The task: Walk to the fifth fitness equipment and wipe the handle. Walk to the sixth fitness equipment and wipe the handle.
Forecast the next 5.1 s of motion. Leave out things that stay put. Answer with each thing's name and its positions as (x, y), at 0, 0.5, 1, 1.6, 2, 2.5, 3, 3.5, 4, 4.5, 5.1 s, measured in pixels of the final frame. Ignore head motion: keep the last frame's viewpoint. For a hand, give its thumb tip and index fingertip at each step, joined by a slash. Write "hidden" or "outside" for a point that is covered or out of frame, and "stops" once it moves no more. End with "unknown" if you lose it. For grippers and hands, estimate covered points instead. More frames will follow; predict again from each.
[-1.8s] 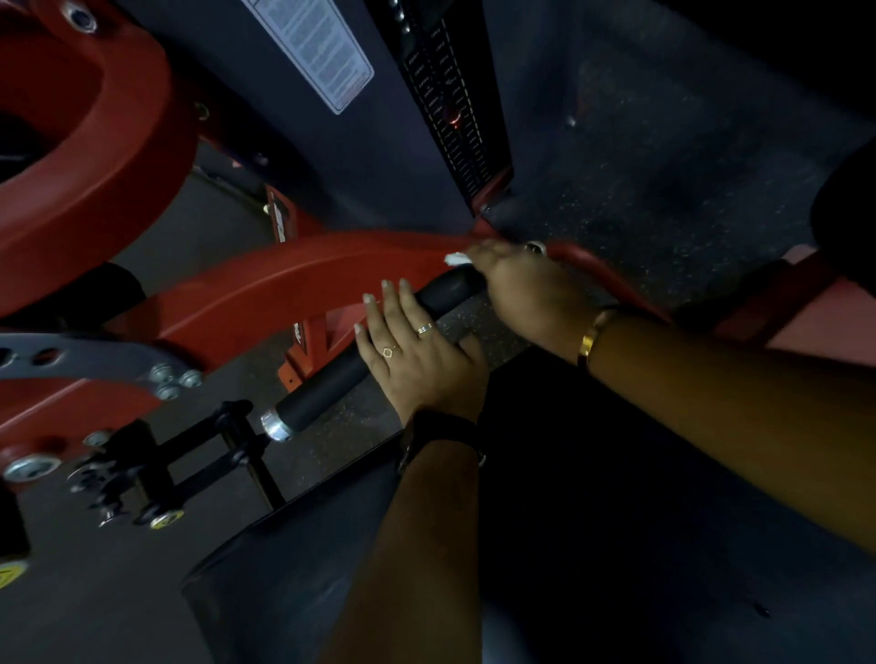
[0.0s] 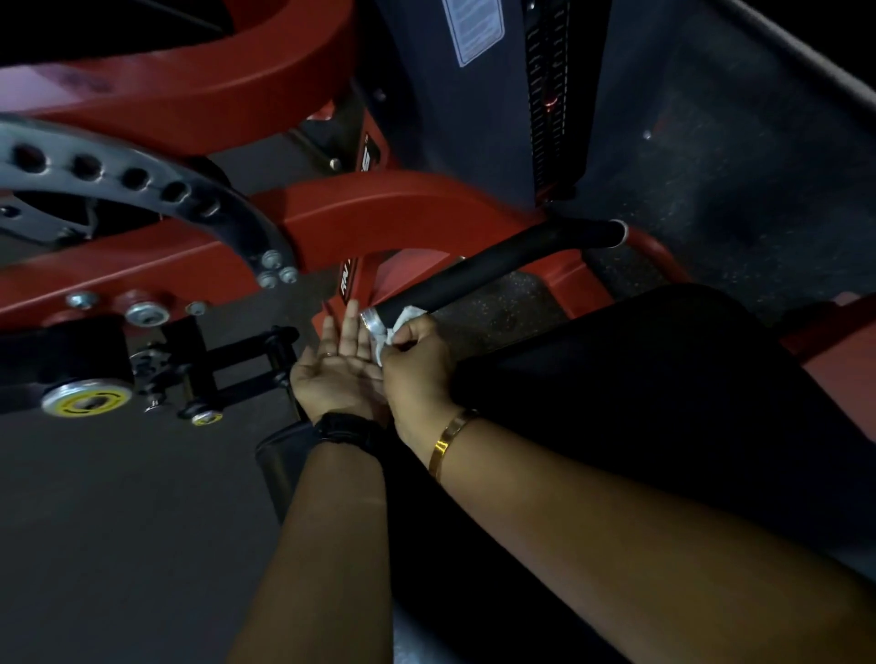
crumpled white wipe: (401, 324) (375, 328) (350, 331) (393, 293) (416, 282) (353, 335) (354, 384) (324, 572) outside hidden hidden

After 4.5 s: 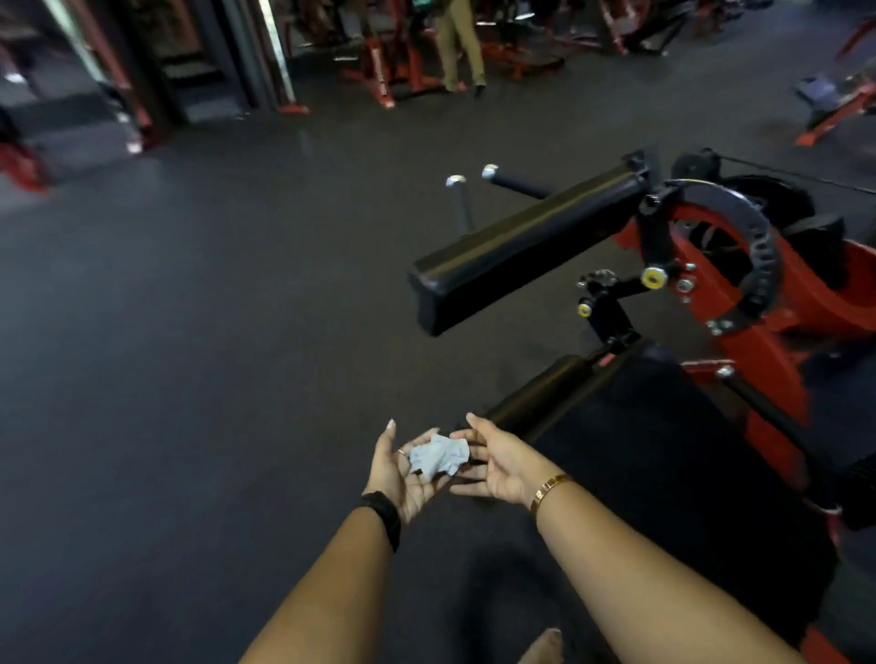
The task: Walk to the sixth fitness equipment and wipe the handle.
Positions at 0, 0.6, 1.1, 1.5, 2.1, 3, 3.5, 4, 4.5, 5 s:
crumpled white wipe: (438, 456) (230, 442) (173, 383) (102, 296) (185, 187) (385, 77) (493, 64) (575, 92) (561, 137) (537, 178)
left hand: (400, 420)/(443, 436) (161, 422)/(233, 420) (101, 364)/(168, 364) (46, 270)/(107, 282) (154, 160)/(193, 178) (374, 54)/(393, 75) (494, 37)/(506, 60) (598, 60)/(591, 92) (584, 115)/(557, 128) (556, 190)/(558, 181)
right hand: (464, 420)/(451, 443) (246, 393)/(242, 422) (168, 339)/(174, 364) (107, 264)/(110, 280) (192, 161)/(192, 175) (393, 59)/(392, 70) (505, 48)/(499, 55) (584, 80)/(580, 83) (552, 138)/(568, 141) (533, 169)/(538, 180)

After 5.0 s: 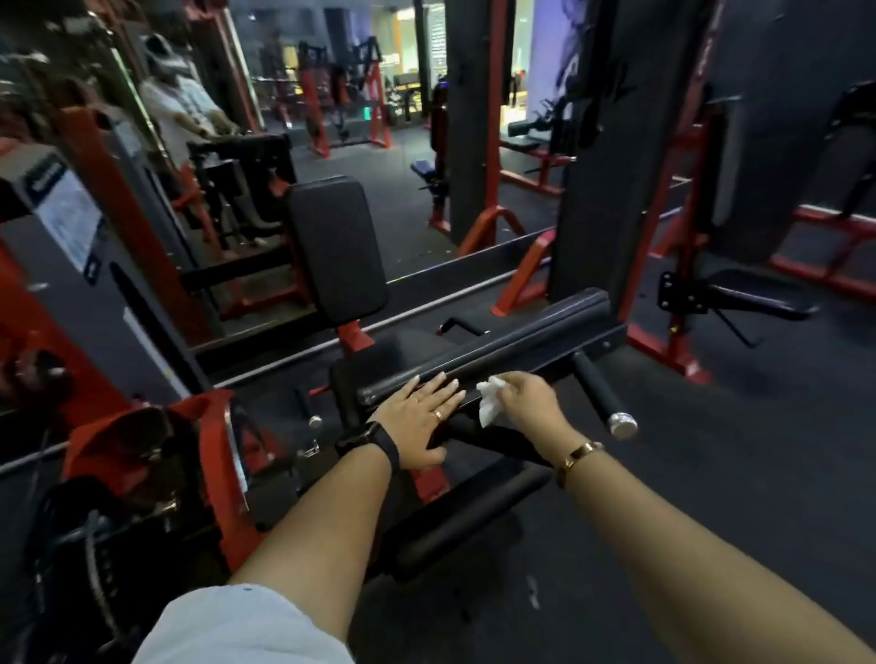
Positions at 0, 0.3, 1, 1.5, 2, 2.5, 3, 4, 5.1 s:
crumpled white wipe: (489, 400) hidden hidden hidden hidden hidden (478, 421) (516, 428) (525, 436)
left hand: (446, 444)/(463, 385) (445, 446)/(462, 386) (449, 449)/(466, 388) (449, 448)/(465, 387) (448, 446)/(464, 387) (448, 447)/(464, 388) (456, 452)/(479, 398) (455, 451)/(475, 395) (476, 461)/(497, 405)
right hand: (498, 385)/(490, 385) (467, 449)/(460, 418) (513, 416)/(519, 427) (513, 416)/(521, 427) (518, 450)/(505, 422) (515, 449)/(506, 416) (489, 453)/(485, 426) (512, 469)/(498, 438) (515, 478)/(509, 440)

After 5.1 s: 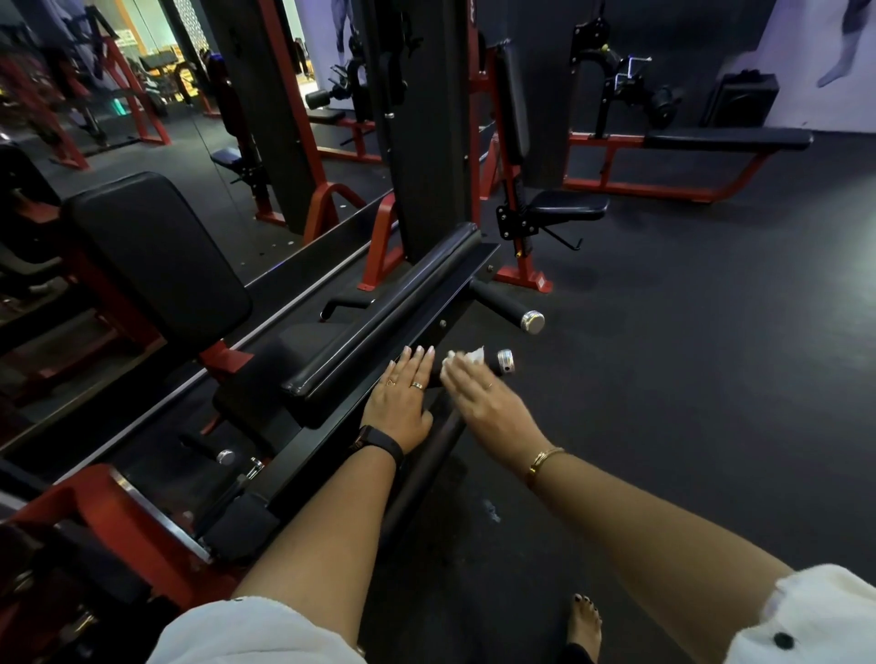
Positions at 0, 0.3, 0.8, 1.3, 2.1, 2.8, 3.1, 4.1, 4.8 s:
crumpled white wipe: (465, 359) (494, 341) hidden hidden (502, 352) (423, 406) (440, 340) (429, 367) (428, 358)
left hand: (429, 401)/(430, 344) (416, 395)/(419, 339) (399, 401)/(406, 341) (400, 400)/(402, 342) (402, 400)/(402, 341) (406, 386)/(404, 343) (402, 392)/(400, 340) (402, 380)/(400, 334) (399, 379)/(399, 334)
right hand: (471, 397)/(453, 368) (520, 373)/(494, 350) (480, 369)/(466, 340) (439, 355)/(440, 361) (508, 365)/(493, 359) (437, 396)/(427, 388) (454, 361)/(442, 338) (446, 379)/(435, 358) (452, 380)/(437, 364)

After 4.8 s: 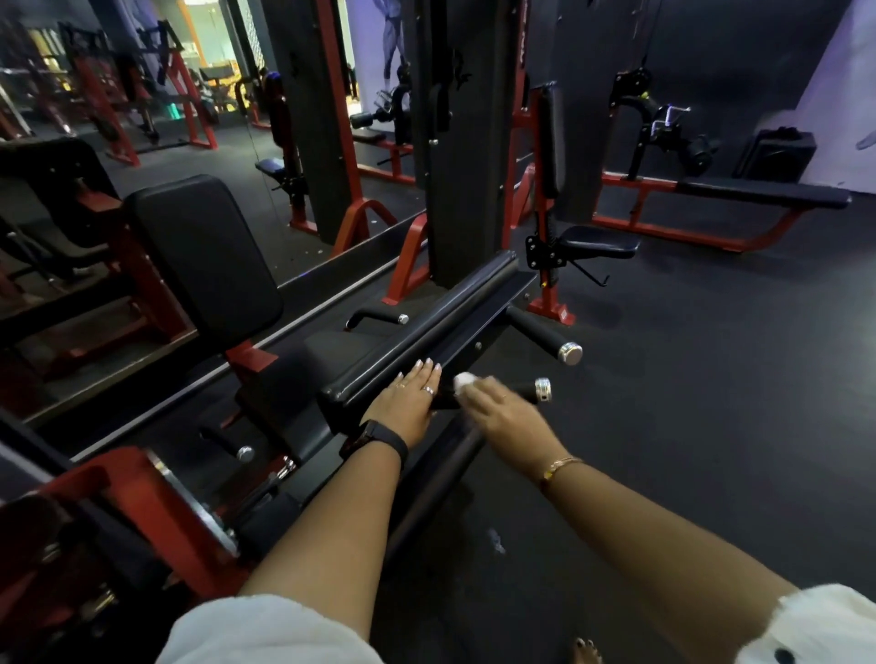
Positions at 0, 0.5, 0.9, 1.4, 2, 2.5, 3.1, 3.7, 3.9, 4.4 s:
crumpled white wipe: (465, 382) (477, 381) (485, 380) (537, 377) (526, 375) (602, 367) (553, 345) (551, 355) (551, 373) (562, 355)
left hand: (432, 400)/(437, 355) (428, 402)/(433, 359) (428, 405)/(434, 360) (481, 428)/(487, 371) (498, 419)/(494, 369) (550, 384)/(539, 344) (547, 361)/(528, 325) (539, 373)/(531, 325) (540, 370)/(532, 323) (546, 367)/(525, 326)
right hand: (487, 406)/(472, 389) (454, 403)/(441, 389) (506, 414)/(488, 391) (538, 413)/(530, 376) (524, 388)/(523, 371) (607, 375)/(605, 357) (575, 386)/(557, 355) (569, 369)/(551, 339) (576, 383)/(554, 368) (573, 349)/(551, 346)

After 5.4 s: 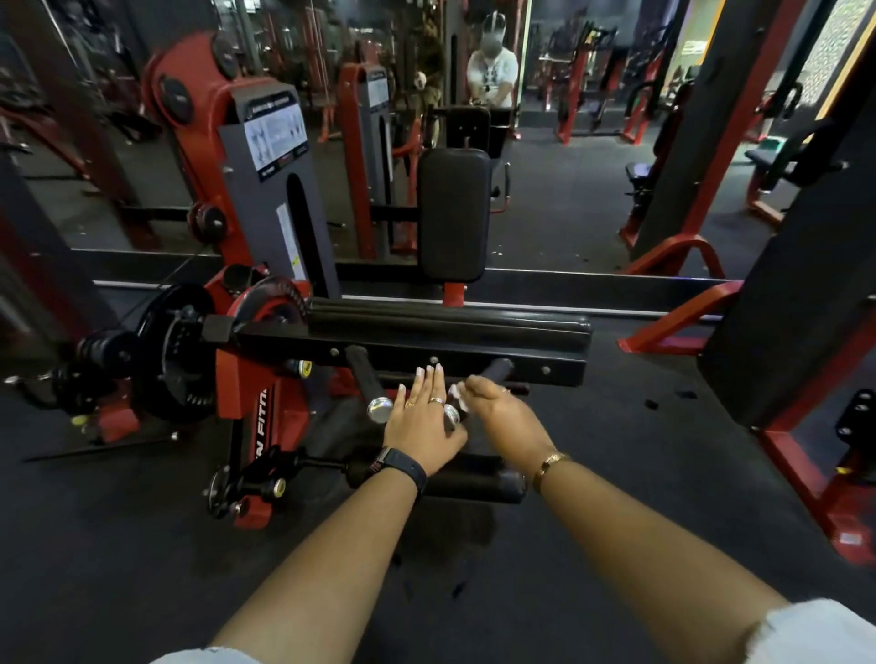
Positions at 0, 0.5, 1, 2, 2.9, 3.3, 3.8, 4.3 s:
crumpled white wipe: (458, 397) (494, 379) (479, 387) (442, 407) (478, 394) (463, 406) (510, 382) (465, 425)
left hand: (459, 420)/(437, 361) (469, 414)/(455, 354) (461, 422)/(442, 358) (432, 382)/(426, 376) (443, 377)/(440, 367) (450, 376)/(442, 364) (461, 438)/(466, 387) (464, 431)/(455, 392)
right hand: (473, 406)/(461, 383) (497, 385)/(501, 384) unknown

